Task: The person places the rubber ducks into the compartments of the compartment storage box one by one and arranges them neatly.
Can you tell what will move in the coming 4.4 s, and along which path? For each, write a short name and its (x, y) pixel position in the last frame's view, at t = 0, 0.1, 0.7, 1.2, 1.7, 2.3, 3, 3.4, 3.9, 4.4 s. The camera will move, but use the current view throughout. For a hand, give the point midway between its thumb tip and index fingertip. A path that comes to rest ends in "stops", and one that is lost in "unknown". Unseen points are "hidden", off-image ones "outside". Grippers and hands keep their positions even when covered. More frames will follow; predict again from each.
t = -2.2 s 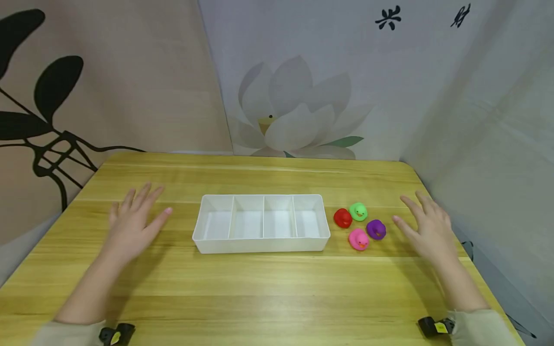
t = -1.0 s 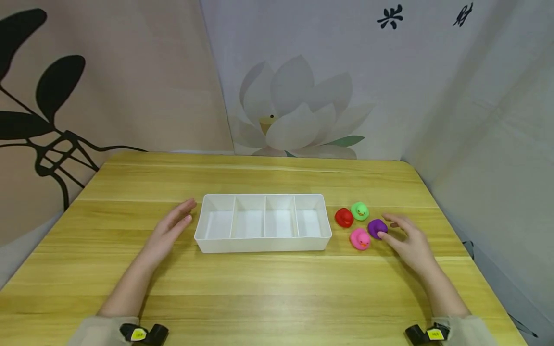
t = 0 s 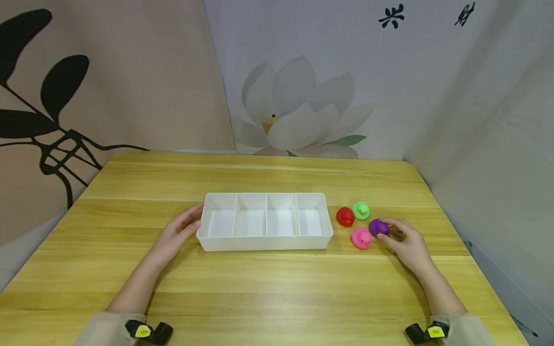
purple rubber duck: (378, 228) (379, 228) (382, 226) (377, 222) (371, 219) (344, 215) (304, 212) (282, 210) (258, 209) (242, 207)
right hand: (374, 228) (374, 228) (377, 225) (373, 222) (366, 220) (340, 217) (298, 216) (274, 213) (251, 211) (233, 208)

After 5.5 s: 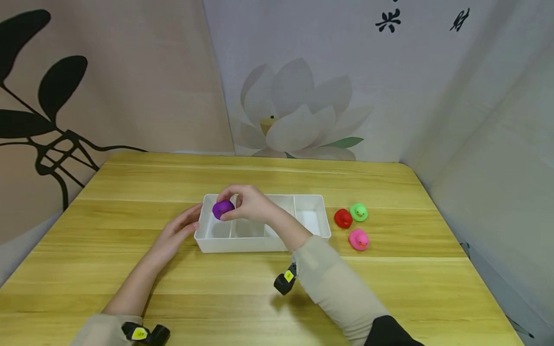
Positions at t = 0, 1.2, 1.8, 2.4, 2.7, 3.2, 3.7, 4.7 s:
purple rubber duck: (223, 210) (220, 220) stops
right hand: (214, 211) (209, 221) (210, 222) (211, 223) (211, 223) (210, 222) (210, 223) (209, 218)

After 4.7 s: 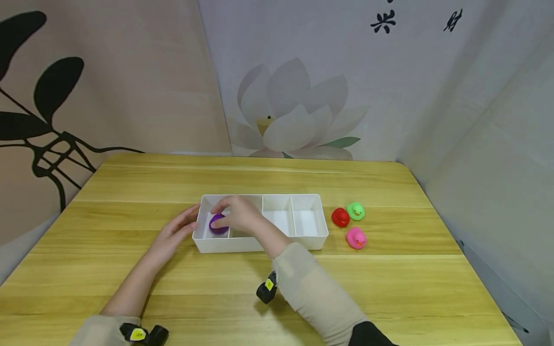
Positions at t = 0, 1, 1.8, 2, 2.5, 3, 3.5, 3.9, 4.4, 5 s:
pink rubber duck: (357, 238) (357, 238) (357, 238) (357, 238) (357, 238) (357, 238) (355, 239) (355, 239) (354, 233) (331, 222)
right hand: (207, 218) (247, 210) (317, 229) (332, 232) (353, 235) (355, 238) (353, 240) (353, 239) (351, 235) (329, 225)

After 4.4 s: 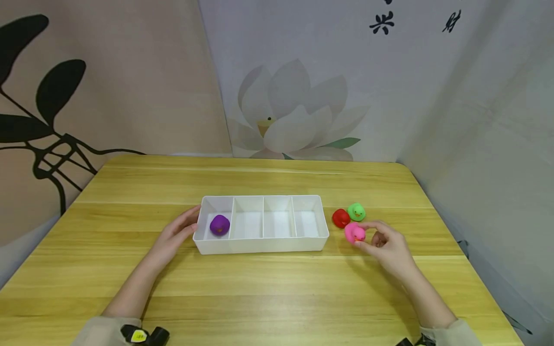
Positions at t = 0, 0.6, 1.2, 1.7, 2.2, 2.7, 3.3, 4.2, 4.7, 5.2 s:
pink rubber duck: (355, 234) (332, 221) (294, 212) (269, 207) (253, 208) (248, 211) (246, 218) (248, 224) stops
right hand: (352, 235) (329, 225) (291, 215) (264, 210) (247, 210) (242, 212) (240, 219) (242, 224) (243, 226) (242, 219)

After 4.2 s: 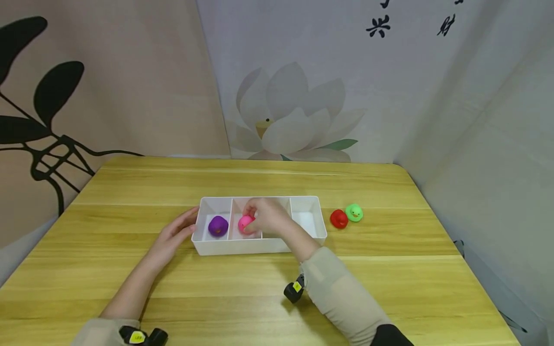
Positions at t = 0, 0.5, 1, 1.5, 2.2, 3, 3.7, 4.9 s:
right hand: (240, 225) (241, 227) (240, 220) (255, 212) (308, 215) (336, 216) stops

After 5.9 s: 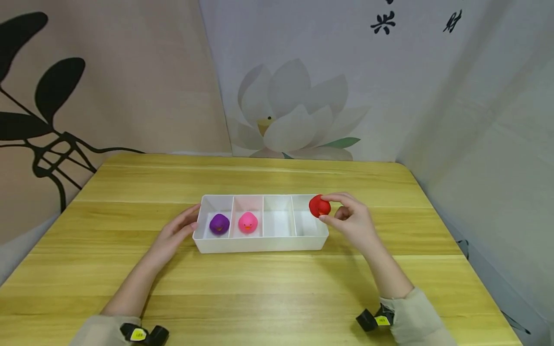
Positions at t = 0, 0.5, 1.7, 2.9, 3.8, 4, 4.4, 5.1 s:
red rubber duck: (319, 206) (302, 206) (281, 215) (279, 220) stops
right hand: (316, 209) (298, 209) (274, 216) (271, 221) (272, 223) (273, 222) (281, 213) (319, 211)

